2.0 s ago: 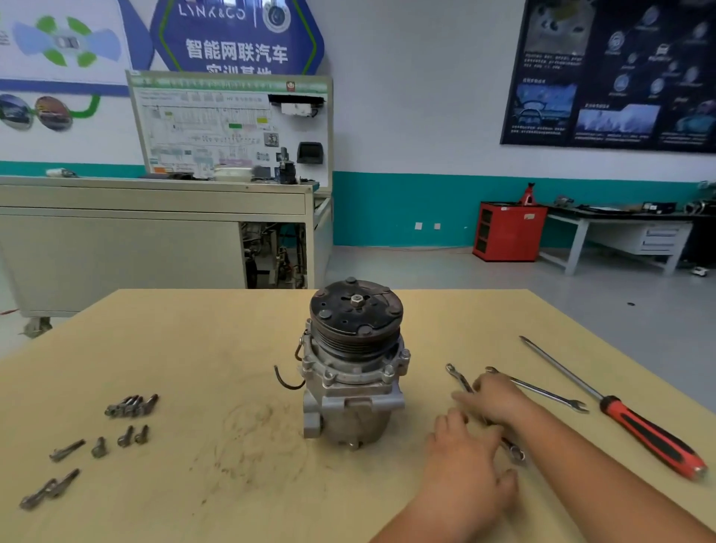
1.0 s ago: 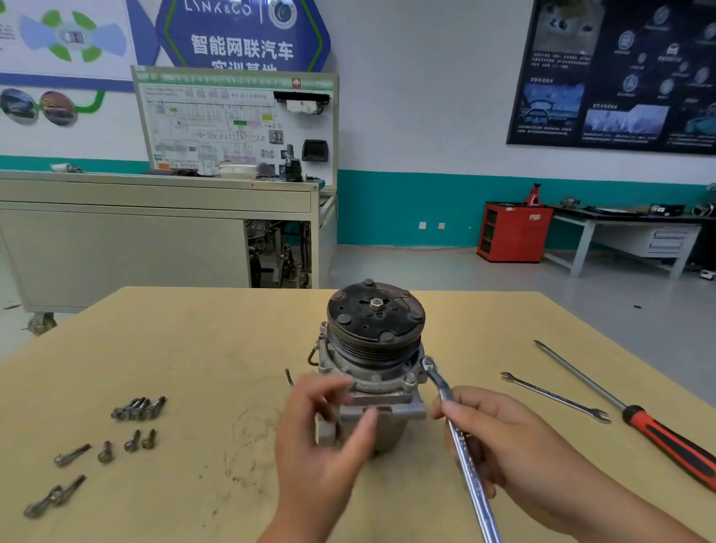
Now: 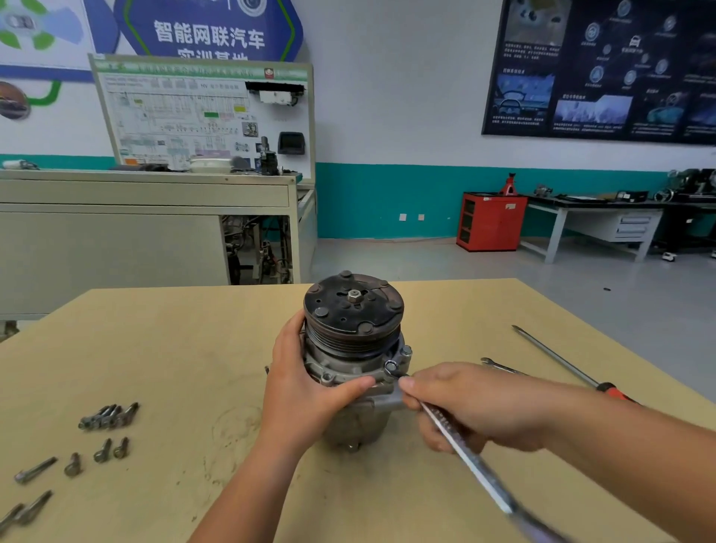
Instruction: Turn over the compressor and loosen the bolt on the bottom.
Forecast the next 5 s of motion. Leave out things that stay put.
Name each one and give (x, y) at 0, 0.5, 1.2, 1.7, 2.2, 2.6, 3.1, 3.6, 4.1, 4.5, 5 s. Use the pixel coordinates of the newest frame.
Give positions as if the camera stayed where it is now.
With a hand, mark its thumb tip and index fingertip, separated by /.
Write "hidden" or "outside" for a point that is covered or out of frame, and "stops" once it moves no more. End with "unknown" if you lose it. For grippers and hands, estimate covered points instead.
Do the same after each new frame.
long chrome offset ring wrench: (468, 457) (488, 361) (426, 455) (495, 395) (353, 462) (347, 444) (501, 414) (481, 417) (397, 453) (495, 377) (439, 442)
left hand: (378, 382)/(319, 304) (363, 378)/(316, 309) stops
right hand: (393, 374)/(411, 405) (439, 360)/(445, 380) (389, 391)/(393, 421) (453, 366)/(458, 387) (357, 405)/(344, 426) (358, 380)/(345, 397) (423, 384)/(462, 408) (439, 361)/(444, 379) (378, 380)/(372, 407) (415, 362)/(438, 385) (406, 376)/(408, 404)

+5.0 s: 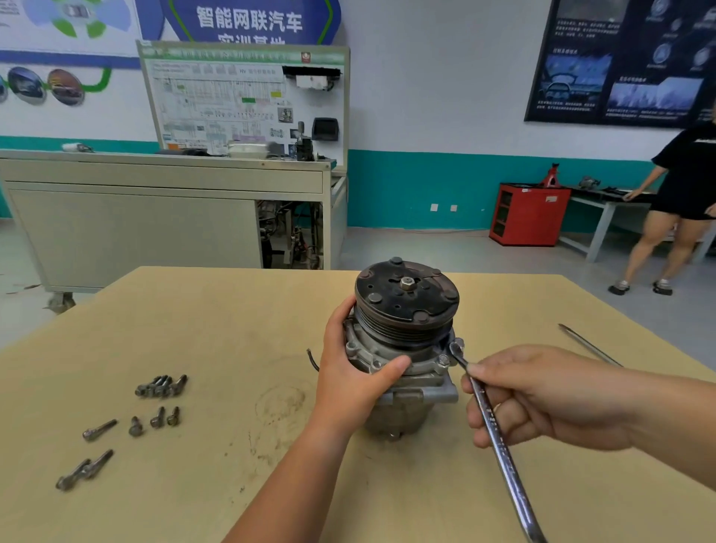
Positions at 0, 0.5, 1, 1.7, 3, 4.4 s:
long chrome offset ring wrench: (497, 439) (527, 438) (546, 355) (529, 430) (559, 384) (504, 439)
right hand: (461, 368)/(463, 397) (454, 366)/(470, 399) (487, 351)/(491, 374) (452, 365)/(470, 400) (473, 359)/(502, 377) (448, 367)/(458, 403)

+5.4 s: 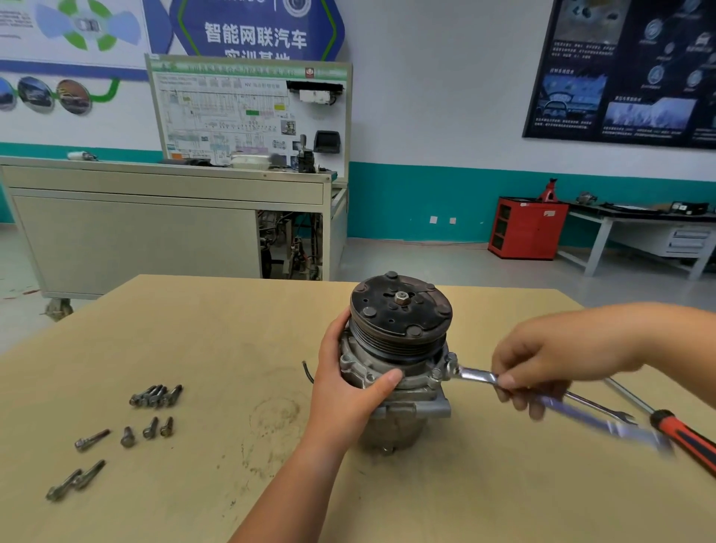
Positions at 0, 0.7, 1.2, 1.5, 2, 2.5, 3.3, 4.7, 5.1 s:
long chrome offset ring wrench: (554, 404) (564, 440) (505, 451) (482, 459) (537, 453) (528, 450) (542, 418) (561, 442) (556, 361)
left hand: (405, 378)/(360, 309) (405, 380)/(359, 311) (403, 380)/(361, 312) (404, 376)/(361, 308) (404, 377)/(362, 310) (406, 377)/(360, 309) (405, 378)/(360, 310) (412, 380)/(351, 297) (411, 381)/(361, 307)
right hand: (485, 377)/(494, 396) (448, 372)/(474, 413) (463, 394)/(480, 418) (439, 387)/(444, 415) (444, 373)/(470, 408) (447, 376)/(469, 419) (493, 359)/(486, 382) (452, 384)/(504, 417) (499, 349)/(511, 373)

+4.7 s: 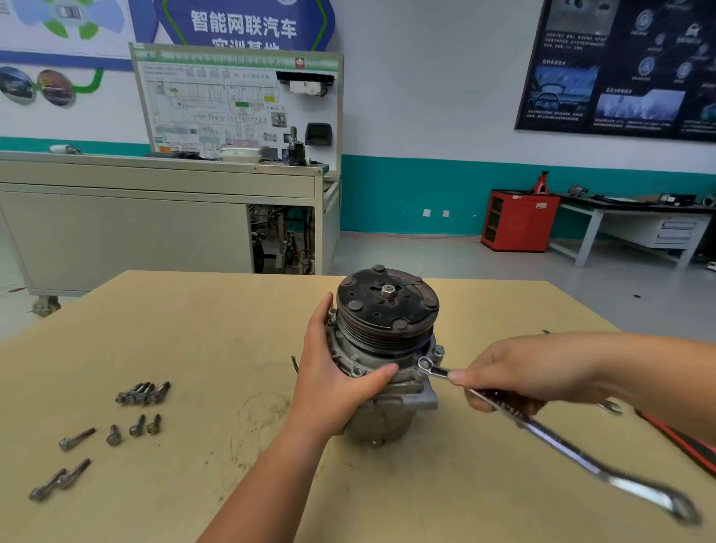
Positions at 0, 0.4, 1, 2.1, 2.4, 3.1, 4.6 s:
long chrome offset ring wrench: (543, 432) (539, 352) (411, 446) (504, 437) (511, 345) (492, 438) (499, 333)
left hand: (398, 373)/(338, 291) (397, 374)/(347, 300) stops
right hand: (438, 376)/(487, 409) (484, 340)/(495, 365) (413, 375)/(398, 396) (438, 378)/(453, 409) (452, 356)/(460, 380) (436, 362)/(431, 387) (447, 349)/(464, 360)

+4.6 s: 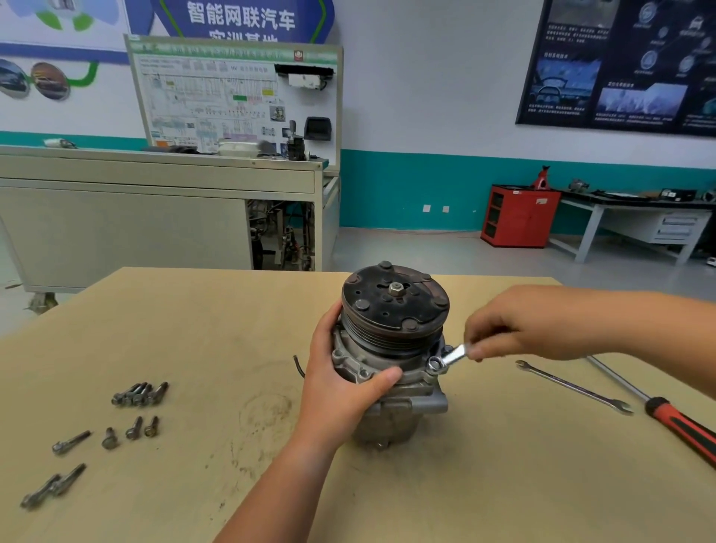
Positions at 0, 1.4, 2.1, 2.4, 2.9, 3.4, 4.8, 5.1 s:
long chrome offset ring wrench: (515, 334) (517, 457) (531, 453) (492, 463) (560, 418) (529, 447) (522, 356) (559, 425)
right hand: (460, 350)/(477, 362) (440, 367)/(458, 405) (479, 390)/(493, 413) (435, 380)/(447, 412) (454, 369)/(493, 398) (479, 379)/(488, 408) (462, 366)/(492, 380) (480, 355)/(498, 384)

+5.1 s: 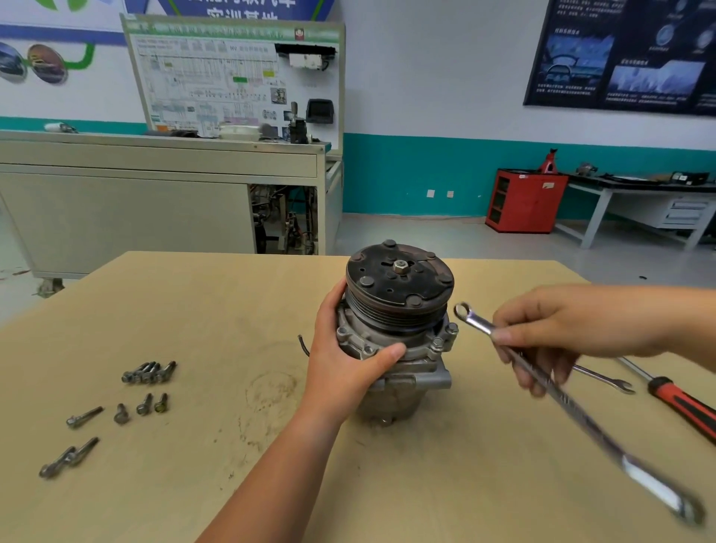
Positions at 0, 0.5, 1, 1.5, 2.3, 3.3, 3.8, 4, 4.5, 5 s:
long chrome offset ring wrench: (562, 397) (548, 361) (524, 422) (512, 297) (545, 428) (457, 454) (477, 423) (498, 432) (574, 414) (582, 346)
left hand: (409, 353)/(362, 279) (408, 352)/(361, 279) (409, 354)/(362, 280) (408, 354)/(361, 280) (408, 352)/(361, 280) (445, 376)/(446, 349) (471, 340)/(471, 336) (452, 352)/(446, 311) (391, 356)/(349, 292) (382, 375)/(328, 303)
right hand: (483, 330)/(501, 359) (454, 341)/(490, 366) (470, 358)/(483, 390) (456, 324)/(477, 333) (459, 357)/(482, 391) (440, 417)/(418, 426) (419, 490)/(426, 441) (477, 438)/(456, 422) (499, 361)/(491, 377) (578, 321)/(525, 323)

